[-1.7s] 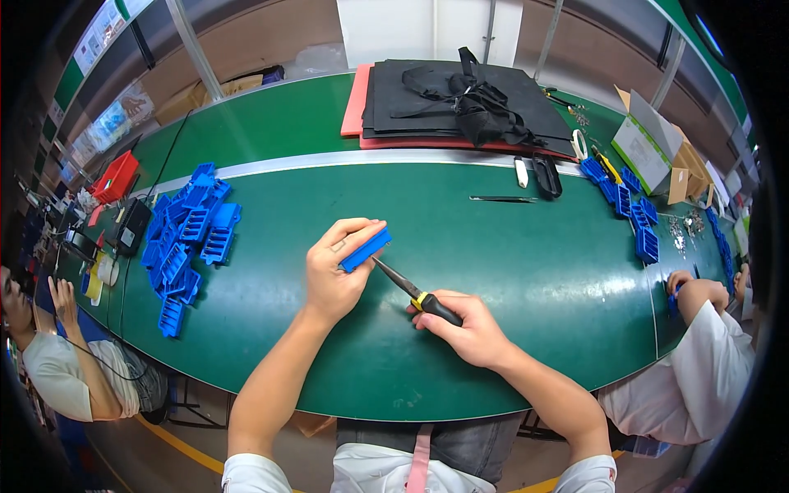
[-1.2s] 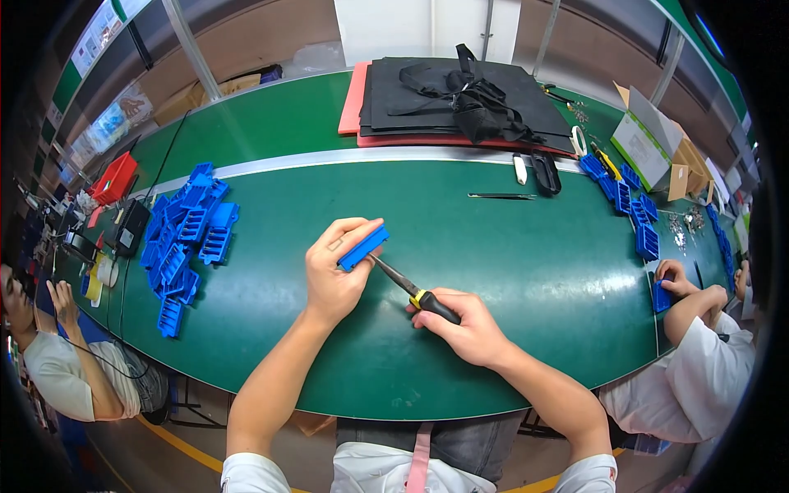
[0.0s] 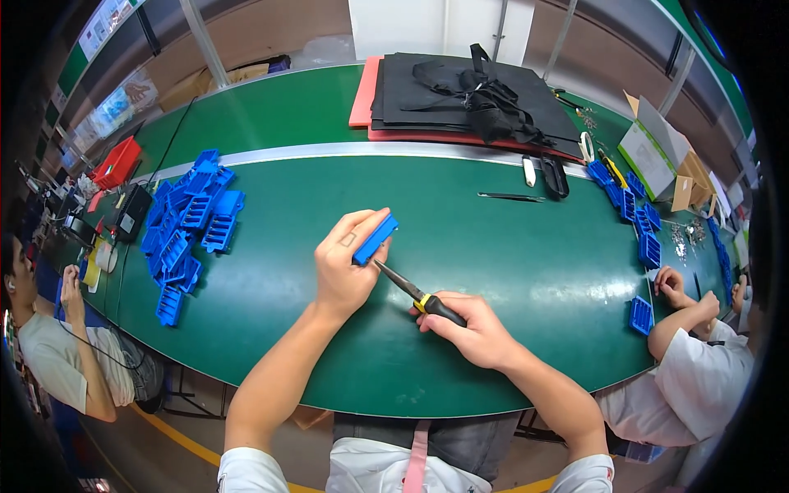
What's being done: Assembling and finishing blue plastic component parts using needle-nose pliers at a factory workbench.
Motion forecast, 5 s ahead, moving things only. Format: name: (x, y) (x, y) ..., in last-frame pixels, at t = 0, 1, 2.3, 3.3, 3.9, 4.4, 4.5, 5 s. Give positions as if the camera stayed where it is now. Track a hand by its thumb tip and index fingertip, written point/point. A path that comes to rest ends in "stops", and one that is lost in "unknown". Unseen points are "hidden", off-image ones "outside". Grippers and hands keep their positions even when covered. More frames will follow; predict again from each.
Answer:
blue plastic battery holder: (375, 239) (373, 237) (376, 246) (375, 238) (381, 242) (389, 243) (393, 243) (379, 236)
yellow and black needle-nose pliers: (425, 302) (419, 306) (438, 288) (432, 296) (427, 302) (429, 303) (430, 305) (468, 313)
left hand: (387, 240)/(388, 212) (384, 241)/(388, 214) (371, 240)/(390, 222) (390, 244)/(387, 217) (395, 246)/(392, 220) (387, 246)/(397, 221) (382, 241)/(399, 220) (382, 233)/(391, 210)
right hand: (429, 320)/(422, 318) (424, 325)/(425, 330) (440, 306)/(443, 320) (437, 315)/(431, 317) (434, 321)/(435, 332) (434, 323)/(439, 335) (434, 324)/(440, 339) (470, 332)/(465, 337)

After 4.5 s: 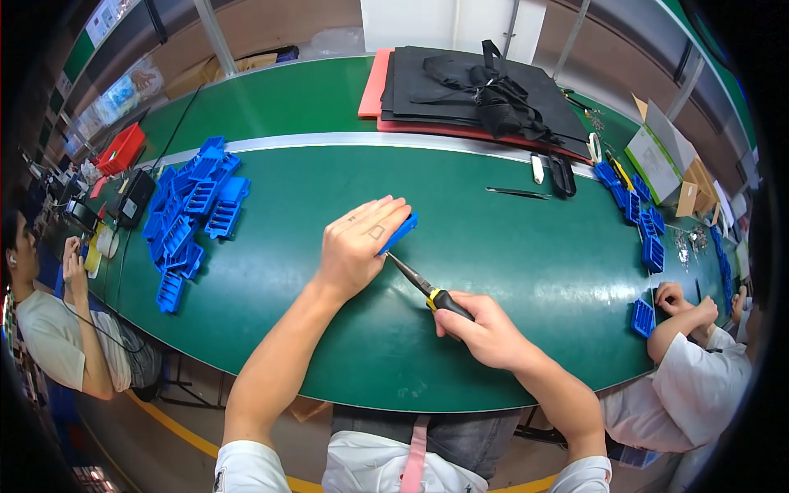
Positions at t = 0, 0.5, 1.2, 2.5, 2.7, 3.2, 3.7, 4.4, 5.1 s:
blue plastic battery holder: (399, 233) (386, 225) (444, 436) (421, 438) (423, 437) (428, 431) (429, 445) (408, 446) (413, 427)
yellow and black needle-nose pliers: (435, 297) (473, 307) (500, 277) stops
left hand: (389, 231)/(407, 210) (388, 223)/(399, 199) (437, 441)/(446, 393) (406, 453)/(409, 422) (397, 448)/(407, 422) (411, 435)/(420, 420) (410, 439)/(420, 436) (419, 461)/(412, 440) (406, 432)/(394, 403)
right hand: (439, 316)/(444, 332) (475, 326)/(469, 330) (450, 429)/(436, 416) (420, 443)/(420, 425) (422, 440)/(422, 425) (430, 433)/(426, 422) (431, 441)/(428, 434) (434, 470)/(455, 420) (410, 438)/(417, 413)

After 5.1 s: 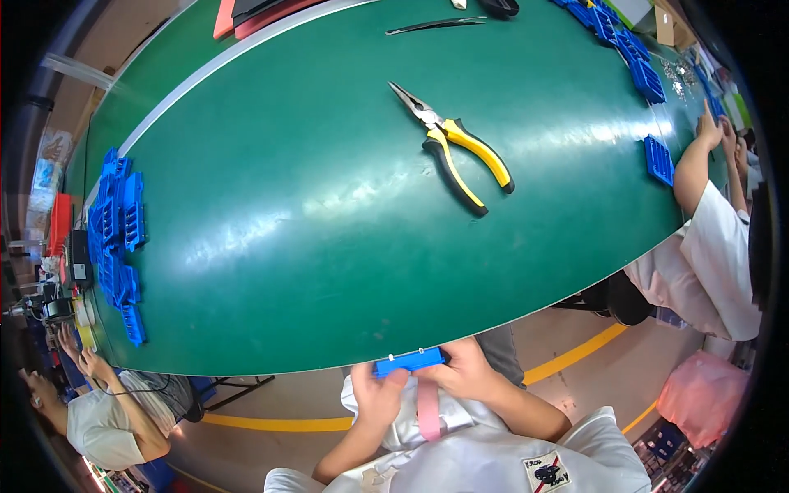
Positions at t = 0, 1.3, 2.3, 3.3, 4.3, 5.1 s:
blue plastic battery holder: (411, 361) (444, 393) (265, 154) (271, 160) (269, 169) (257, 182)
yellow and black needle-nose pliers: (448, 138) (448, 138) (428, 111) (363, 209) (385, 163) (370, 226)
left hand: (402, 373)/(381, 336) (439, 402)/(429, 370) (281, 160)/(262, 141) (275, 169)/(262, 129) (279, 170)/(264, 139) (260, 185)/(243, 131)
right hand: (411, 375)/(409, 342) (448, 392)/(442, 379) (425, 130)/(445, 126) (369, 240)/(371, 224) (384, 200)/(385, 194) (376, 253)/(373, 250)

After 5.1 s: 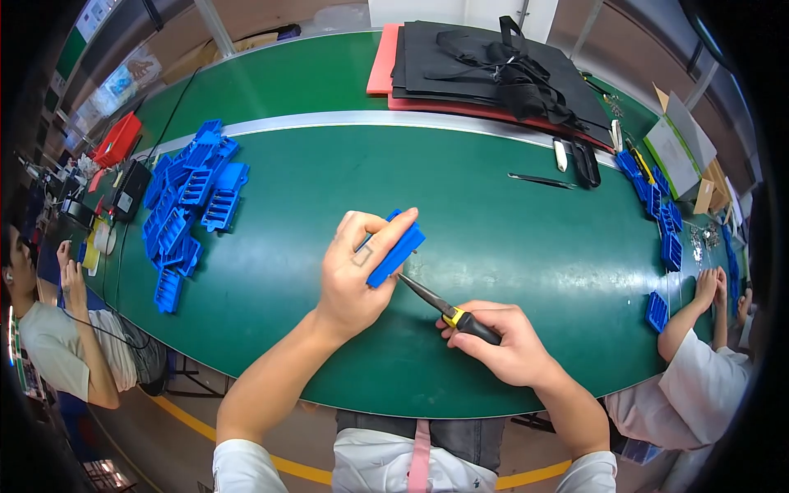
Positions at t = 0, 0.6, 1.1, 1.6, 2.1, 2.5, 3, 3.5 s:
blue plastic battery holder: (396, 253) (401, 255) (395, 247) (412, 279) (448, 456) (443, 428) stops
yellow and black needle-nose pliers: (457, 318) (457, 319) (445, 325) (522, 258) stops
left hand: (389, 253)/(411, 212) (403, 252)/(416, 216) (410, 246)/(411, 208) (430, 307)/(420, 284) (439, 482)/(429, 443) (425, 434)/(423, 418) (443, 445)/(433, 411) (433, 431)/(431, 411)
right hand: (457, 338)/(452, 336) (454, 342)/(455, 342) (442, 348)/(444, 351) (516, 277)/(531, 268) (448, 457)/(464, 433) (449, 444)/(469, 410) (436, 452)/(448, 418) (439, 441)/(444, 416)

